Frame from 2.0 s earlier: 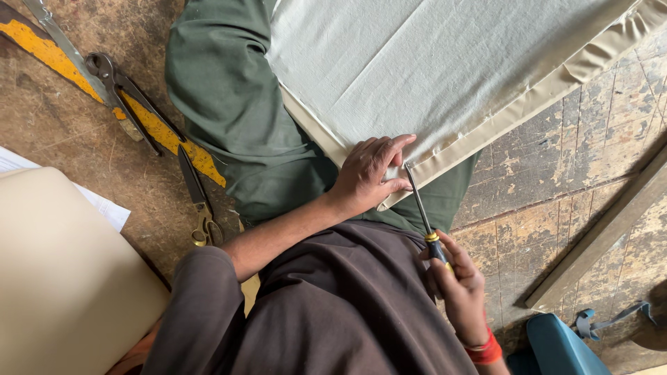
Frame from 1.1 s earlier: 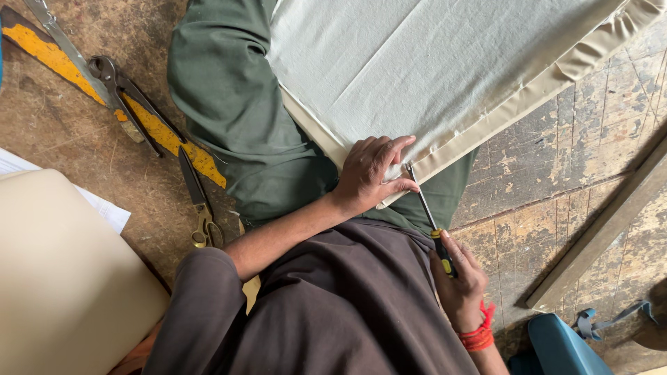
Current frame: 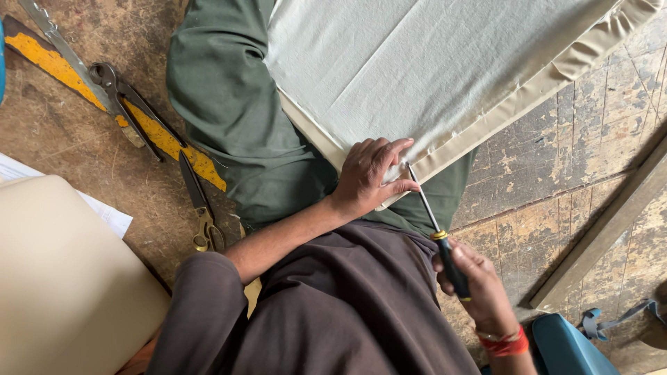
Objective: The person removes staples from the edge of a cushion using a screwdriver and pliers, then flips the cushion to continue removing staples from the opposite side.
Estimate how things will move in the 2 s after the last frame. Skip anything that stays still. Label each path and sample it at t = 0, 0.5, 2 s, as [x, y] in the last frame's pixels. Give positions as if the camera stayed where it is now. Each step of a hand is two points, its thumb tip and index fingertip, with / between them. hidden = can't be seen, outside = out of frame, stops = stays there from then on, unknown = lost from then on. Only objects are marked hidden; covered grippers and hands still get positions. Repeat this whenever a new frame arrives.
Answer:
beige cushion with white backing cloth: [425, 63] [427, 64] [379, 74]
black and yellow screwdriver: [439, 233] [429, 231] [427, 223]
left hand: [418, 193]/[411, 141] [418, 193]/[415, 142] [265, 126]/[268, 121]
right hand: [456, 250]/[438, 241] [445, 240]/[418, 235] [431, 243]/[428, 228]

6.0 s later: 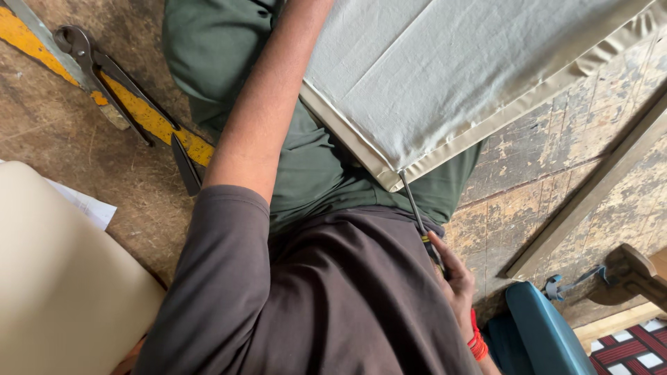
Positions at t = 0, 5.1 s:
black and yellow screwdriver: [423, 234] [474, 199]
left hand: outside/[326, 4] [392, 108]/[388, 110]
right hand: [427, 260]/[435, 233] [475, 206]/[471, 221]

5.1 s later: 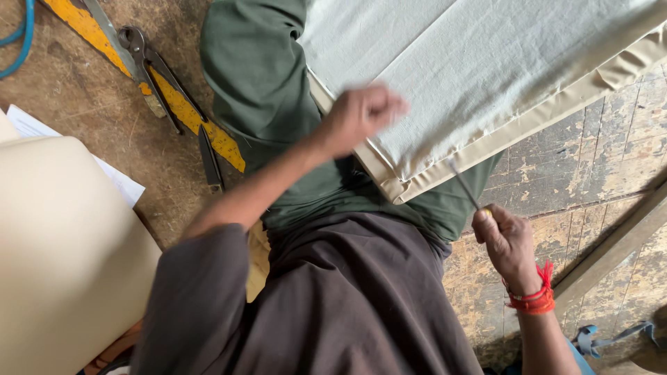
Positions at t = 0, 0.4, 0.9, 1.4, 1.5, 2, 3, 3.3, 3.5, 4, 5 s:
beige cushion with white backing cloth: [459, 63] [455, 61] [452, 55] [452, 55] [452, 55] [492, 53] [473, 53] [460, 56] [453, 53] [455, 59] [455, 79]
black and yellow screwdriver: [483, 210] [443, 223] [416, 215] [483, 227] [513, 211] [511, 203] [472, 215] [463, 226] [515, 222] [452, 210] [457, 179]
left hand: [402, 111]/[399, 112] [398, 194]/[409, 182] [320, 135]/[324, 136] outside [336, 72]/[322, 57] [451, 163]/[445, 159] [432, 159]/[444, 107] [420, 147]/[425, 126] [438, 197]/[446, 174] [374, 182]/[374, 169] [339, 113]/[353, 110]
right hand: [482, 216]/[478, 233] [441, 233]/[448, 236] [416, 238]/[423, 215] [461, 237]/[470, 233] [478, 223]/[481, 228] [483, 214]/[483, 216] [461, 242]/[469, 220] [461, 259]/[475, 223] [494, 253]/[516, 218] [465, 239]/[464, 208] [487, 205]/[461, 182]

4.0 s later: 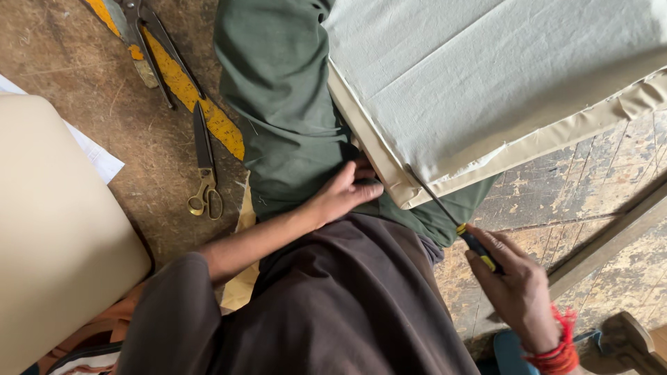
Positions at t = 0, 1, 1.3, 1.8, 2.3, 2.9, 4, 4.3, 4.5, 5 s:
beige cushion with white backing cloth: [479, 71] [470, 89] [473, 93] [471, 93] [472, 94] [472, 94] [473, 80] [470, 75] [475, 74] [477, 74]
black and yellow screwdriver: [460, 226] [468, 196] [471, 197] [475, 200] [476, 204] [480, 182] [490, 207] [486, 205] [475, 214] [461, 227]
left hand: [381, 189]/[380, 174] [348, 111]/[360, 108] [352, 113]/[359, 110] [351, 116]/[359, 110] [352, 117]/[358, 110] [355, 119]/[360, 111] [401, 205]/[383, 182] [422, 181]/[415, 174] [406, 150]/[402, 150] [398, 118]/[387, 115]
right hand: [469, 257]/[472, 226] [498, 227]/[473, 200] [486, 219]/[481, 195] [494, 223]/[488, 200] [490, 222]/[484, 198] [494, 190]/[509, 186] [480, 231]/[490, 232] [467, 230]/[474, 230] [460, 238]/[465, 239] [458, 255]/[455, 243]

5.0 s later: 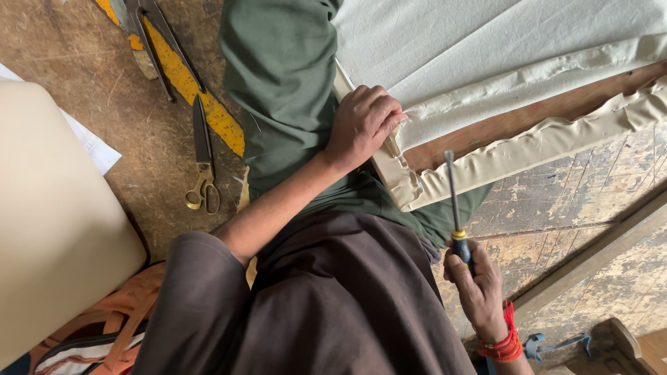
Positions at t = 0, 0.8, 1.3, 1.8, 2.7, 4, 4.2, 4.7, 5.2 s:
beige cushion with white backing cloth: [490, 75] [405, 81] [405, 81] [405, 81] [492, 80] [499, 68] [499, 67] [492, 66] [501, 74]
black and yellow screwdriver: [459, 229] [228, 147] [66, 119] stops
black pincer pliers: [156, 35] [156, 35] [156, 35] [178, 96] [471, 185] [420, 194] [415, 207] [415, 178] [468, 156]
left hand: [404, 115]/[393, 111] [263, 151]/[257, 120] [132, 57]/[121, 55] [184, 109]/[177, 85] [391, 174]/[397, 158] [385, 168]/[370, 156] [384, 167]/[370, 154] [379, 164]/[368, 135] [376, 168]/[386, 170]
right hand: [454, 257]/[451, 244] [365, 240]/[361, 200] [381, 223]/[380, 203] [412, 227]/[435, 202] [521, 179]/[511, 161] [404, 249]/[393, 164] [389, 256]/[371, 190] [401, 171]/[391, 171] [558, 93]/[499, 122]

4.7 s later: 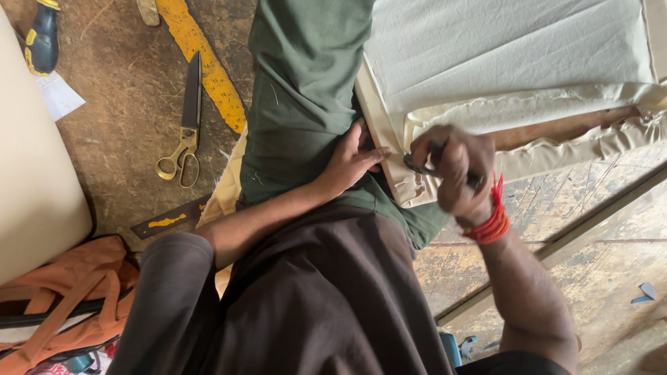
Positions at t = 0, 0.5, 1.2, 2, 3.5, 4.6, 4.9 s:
beige cushion with white backing cloth: [511, 75] [524, 82] [524, 82] [524, 82] [524, 82] [503, 105] [514, 127]
black pincer pliers: [436, 165] [480, 156] [487, 181] [473, 137] [455, 234] [587, 318] [587, 318]
left hand: [386, 152]/[375, 122] [387, 153]/[392, 158] [379, 154]/[380, 168] [384, 158]/[385, 165] [349, 32]/[351, 8] [365, 151]/[332, 108] [356, 130]/[340, 80]
right hand: [460, 145]/[428, 151] [589, 101]/[531, 120] [511, 222]/[494, 123] [517, 49]/[463, 91] [455, 198]/[474, 199] outside outside

